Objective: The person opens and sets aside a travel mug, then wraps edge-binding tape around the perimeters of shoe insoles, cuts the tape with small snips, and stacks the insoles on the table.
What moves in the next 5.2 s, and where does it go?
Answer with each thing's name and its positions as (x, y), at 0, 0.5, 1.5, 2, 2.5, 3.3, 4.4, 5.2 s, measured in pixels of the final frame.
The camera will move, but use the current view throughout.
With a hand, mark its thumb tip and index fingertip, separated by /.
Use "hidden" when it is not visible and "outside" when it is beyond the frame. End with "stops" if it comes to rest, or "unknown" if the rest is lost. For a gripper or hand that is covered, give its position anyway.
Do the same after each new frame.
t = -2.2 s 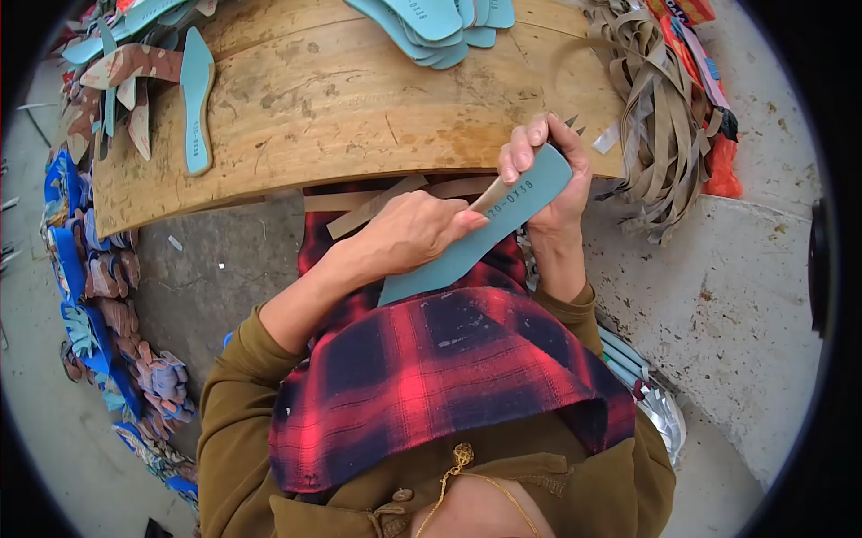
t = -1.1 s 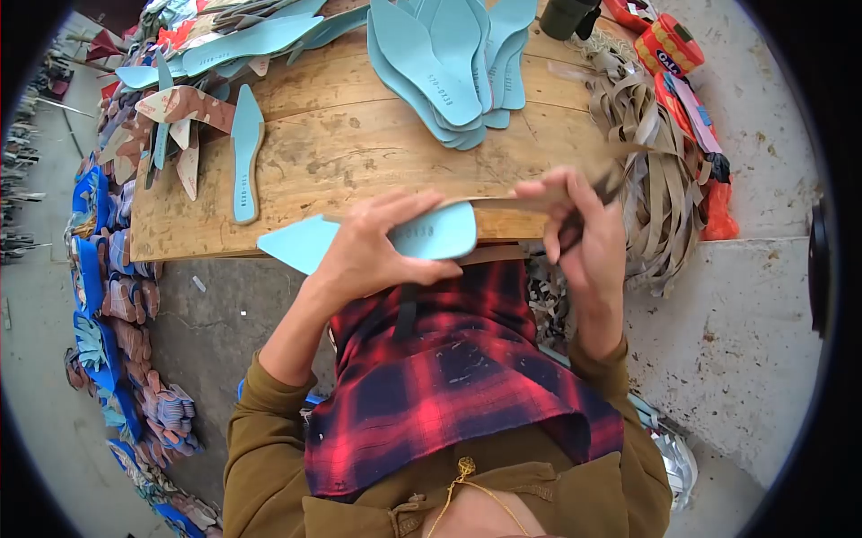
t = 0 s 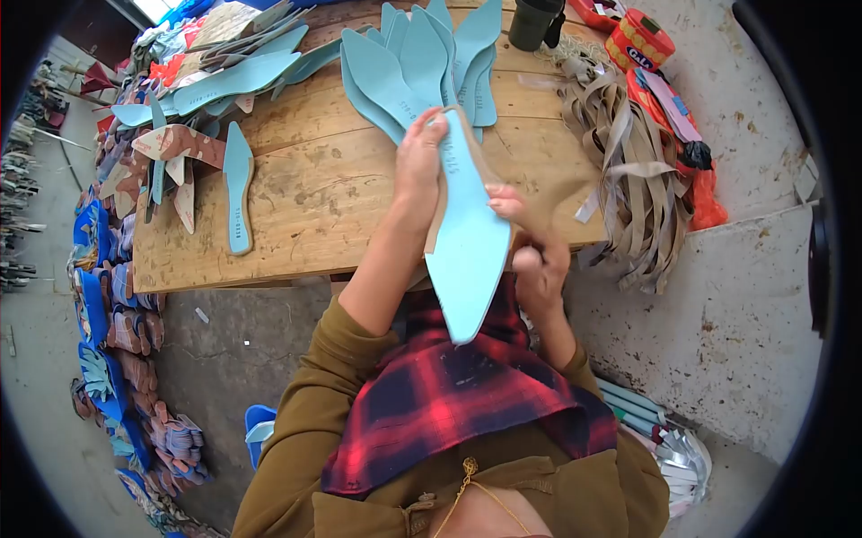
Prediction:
light blue insole: (467, 229) (532, 167) (470, 211) (406, 207) (370, 183) (232, 187) stops
light blue insole: (422, 61) (422, 61) (422, 61) (422, 61) (422, 61) (422, 61) (365, 81) (274, 162)
small dark snips: (528, 250) (563, 204) (518, 224) (458, 170) (506, 146) (581, 112) (537, 172) (539, 183)
tan binding tape strip: (509, 196) (620, 185) (595, 190) (532, 172) (532, 172) (549, 138) (524, 202) (529, 178)
left hand: (445, 117)/(443, 110) (506, 226)/(493, 141) (438, 262)/(449, 187) (419, 197)/(425, 201) (361, 183)/(399, 179) (347, 88)/(307, 74) (406, 59)/(375, 41) (375, 128)/(352, 114)
right hand: (494, 240)/(499, 194) (536, 172)/(533, 130) (486, 174)/(477, 181) (437, 168)/(431, 199) (443, 226)/(436, 238) (543, 102)/(545, 97) (522, 166)/(520, 161) (525, 162)/(519, 151)

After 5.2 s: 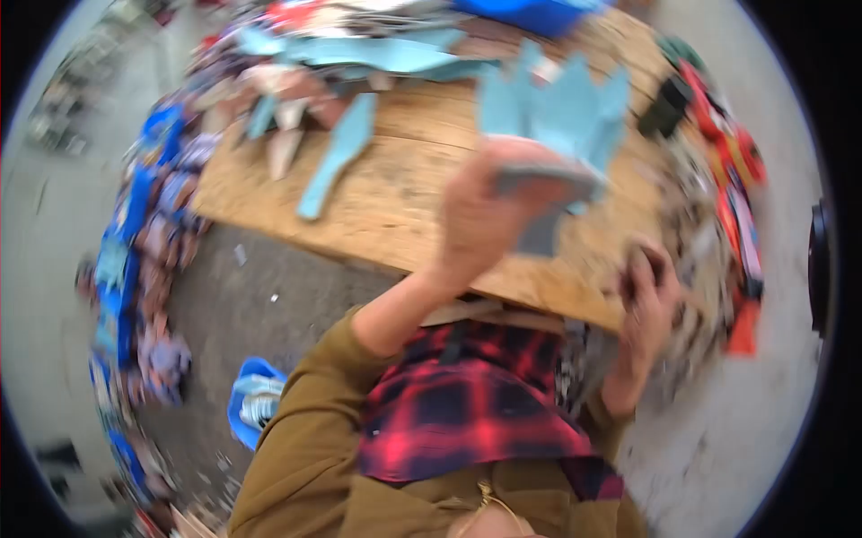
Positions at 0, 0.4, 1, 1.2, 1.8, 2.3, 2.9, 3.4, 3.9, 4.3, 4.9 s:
light blue insole: (541, 199) (556, 273) (592, 310) (550, 309) (551, 336) (578, 308) (539, 356) (545, 311) (538, 285) (508, 255) (564, 299)
small dark snips: (638, 276) (609, 270) (635, 256) (633, 273) (623, 323) (602, 325) (631, 303) (656, 283) (663, 247) (649, 355) (704, 285)
tan binding tape strip: (633, 269) (581, 270) (601, 285) (606, 289) (581, 311) (592, 274) (581, 329) (585, 280) (618, 243) (597, 283) (666, 233)
left hand: (559, 184)/(548, 163) (557, 221)/(548, 220) (575, 311)/(641, 244) (531, 336)/(535, 275) (524, 368)/(546, 314) (571, 351)/(573, 308) (564, 330)/(550, 337) (573, 295)/(560, 283) (578, 336)/(577, 254) (565, 296)/(574, 220) (632, 222)/(638, 203)
right hand: (635, 254)/(632, 241) (595, 249)/(591, 249) (614, 243)/(605, 246) (640, 249)/(636, 257) (610, 310)/(590, 301) (640, 273)/(594, 255) (647, 297)/(631, 305) (650, 264)/(630, 253) (659, 218)/(631, 217) (649, 322)/(620, 317) (712, 251)/(689, 236)

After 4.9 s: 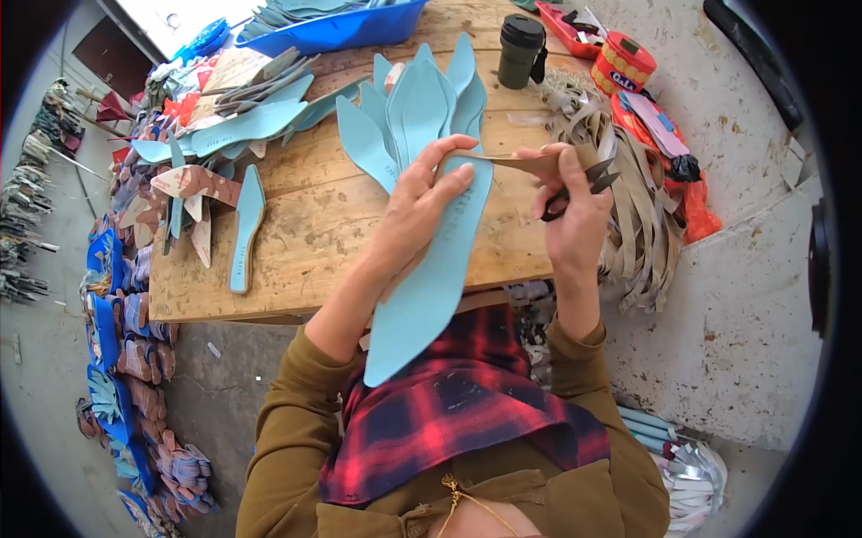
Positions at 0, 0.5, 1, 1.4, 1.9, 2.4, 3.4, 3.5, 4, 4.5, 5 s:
light blue insole: (434, 269) (441, 275) (430, 288) (432, 278) (430, 302) (438, 297) (480, 271) (478, 269) (548, 223) (542, 272) (558, 250)
small dark snips: (582, 187) (548, 240) (586, 255) (563, 246) (613, 243) (604, 268) (530, 273) (531, 264) (542, 262) (560, 275) (576, 287)
tan binding tape strip: (509, 161) (485, 172) (504, 210) (490, 201) (515, 219) (515, 229) (490, 220) (486, 215) (504, 210) (549, 231) (573, 249)
left hand: (471, 171)/(477, 151) (461, 166)/(468, 152) (467, 200)/(476, 181) (457, 181)/(464, 164) (477, 224)/(487, 207) (481, 216)/(489, 200) (456, 184)/(459, 179) (448, 184)/(451, 182) (486, 260)/(462, 208) (484, 327)/(489, 270) (535, 304)/(527, 240)
right hand: (570, 150)/(542, 152) (535, 206)/(509, 194) (595, 221)/(556, 235) (559, 213)/(526, 217) (618, 212)/(590, 220) (606, 239)/(576, 250) (523, 266)/(497, 245) (516, 259)/(498, 228) (559, 259)/(542, 189) (577, 234)/(569, 241) (550, 261)/(556, 226)

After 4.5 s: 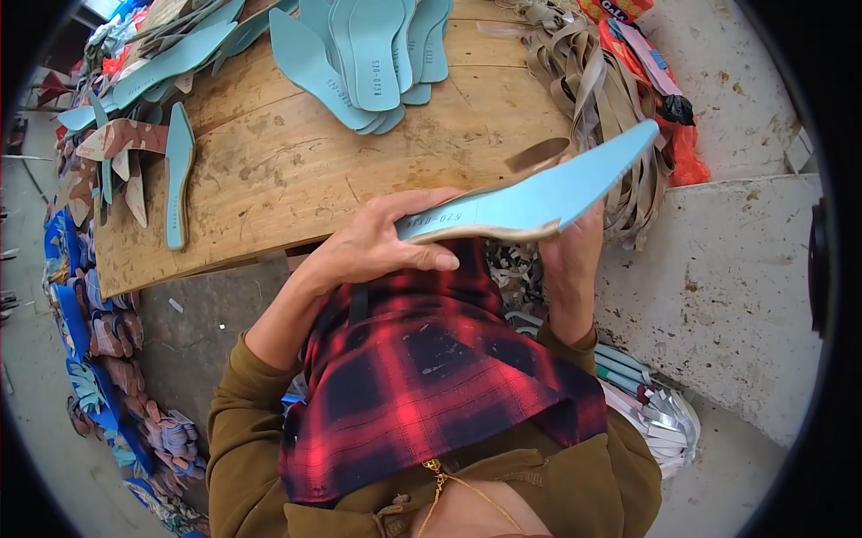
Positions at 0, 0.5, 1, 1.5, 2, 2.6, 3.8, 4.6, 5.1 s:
light blue insole: (525, 204) (550, 179) (561, 239) (500, 271) (421, 205) (323, 161) (175, 157) (173, 174) (173, 174)
small dark snips: (554, 214) (570, 228) (540, 212) (512, 199) (487, 187) (390, 210) (499, 265) (447, 162) (426, 127)
tan binding tape strip: (536, 155) (562, 179) (583, 199) (543, 208) hidden hidden hidden hidden hidden
tan binding tape strip: (348, 266) (348, 266) (348, 266) (348, 266) (348, 266) (348, 266) (348, 266) (326, 277) (363, 201)
left hand: (455, 275)/(457, 199) (520, 248)/(508, 164) (514, 293)/(551, 210) (453, 313)/(492, 232) (443, 225)/(449, 225) (292, 140)/(341, 143) (193, 159)/(167, 155) (320, 289)/(315, 285) (341, 258)/(338, 206)
right hand: (569, 161)/(559, 168) (540, 194)/(545, 150) (583, 197)/(567, 204) (530, 238)/(513, 229) (471, 177)/(460, 203) (369, 209)/(371, 228) (541, 334)/(520, 494) (334, 274)/(319, 258) (378, 92)/(367, 90)

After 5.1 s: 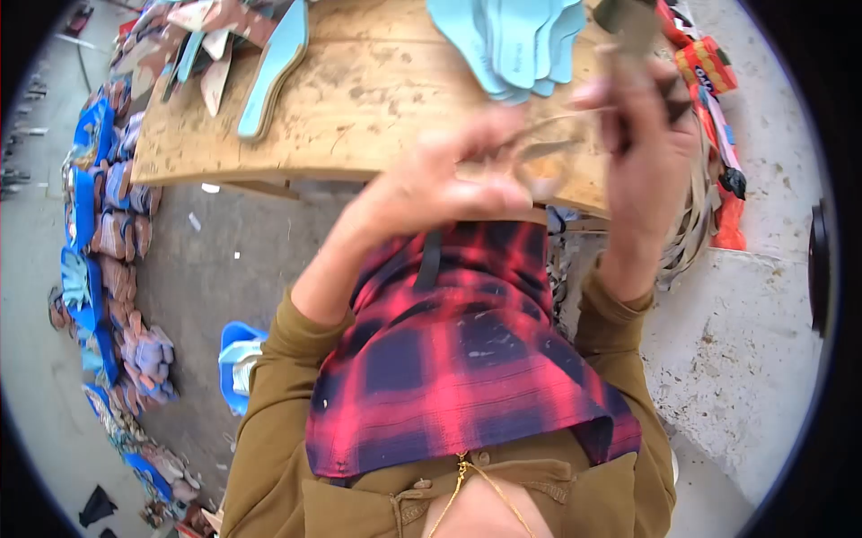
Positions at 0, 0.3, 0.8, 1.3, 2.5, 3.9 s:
light blue insole: (517, 34) (517, 34) (518, 24) outside (572, 204) (542, 182)
small dark snips: (653, 108) (793, 225) (699, 128) (654, 149) (628, 135) (595, 195)
tan binding tape strip: (545, 141) (642, 252) (670, 133) (628, 146) (444, 229) (566, 147)
left hand: (516, 179)/(524, 136) (496, 260)/(504, 252) (546, 11)/outside outside (567, 185)/(630, 116) (553, 231)/(545, 188)
right hand: (632, 69)/(621, 63) (809, 206)/(805, 195) (686, 108)/(678, 101) (639, 128)/(635, 121) (604, 121)/(590, 130) (610, 139)/(561, 122)

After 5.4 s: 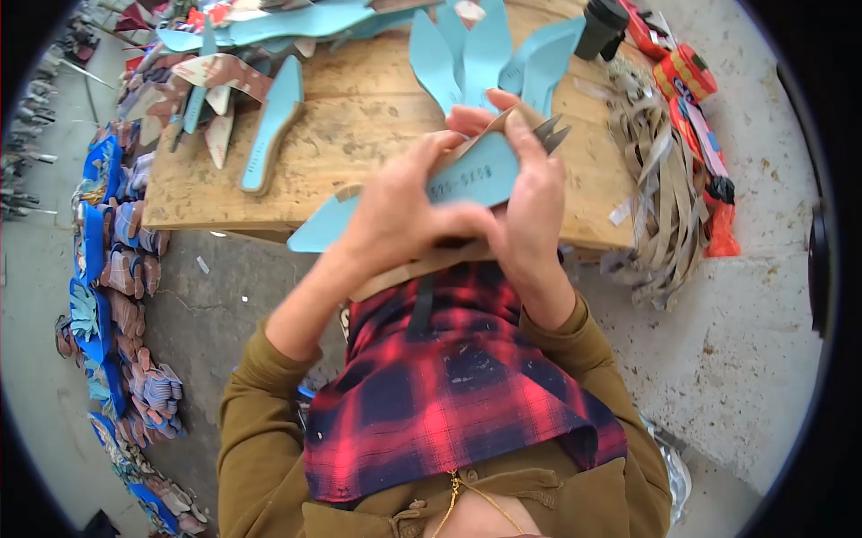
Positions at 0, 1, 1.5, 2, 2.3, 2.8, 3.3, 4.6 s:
light blue insole: (438, 191) (507, 210) (507, 200) (537, 159) (511, 165) (477, 160) (455, 197) (277, 87)
small dark snips: (543, 140) (630, 130) (565, 263) (583, 180) (589, 142) (510, 183) hidden hidden
tan binding tape strip: (482, 134) (565, 94) (522, 161) (460, 254) (497, 239) (461, 257) (459, 258) (500, 235)
left hand: (490, 211)/(455, 146) (551, 78)/(543, 67) (485, 81)/(485, 72) (521, 222)/(496, 144) (487, 234)/(487, 153) (454, 222)/(462, 135) (416, 258)/(436, 165) (295, 116)/(277, 107)
right hand: (526, 110)/(493, 97) (612, 94)/(585, 92) (515, 264)/(551, 192) (549, 166)/(538, 115) (561, 108)/(540, 121) (503, 141)/(478, 153) (475, 165)/(451, 161) (587, 112)/(596, 118)

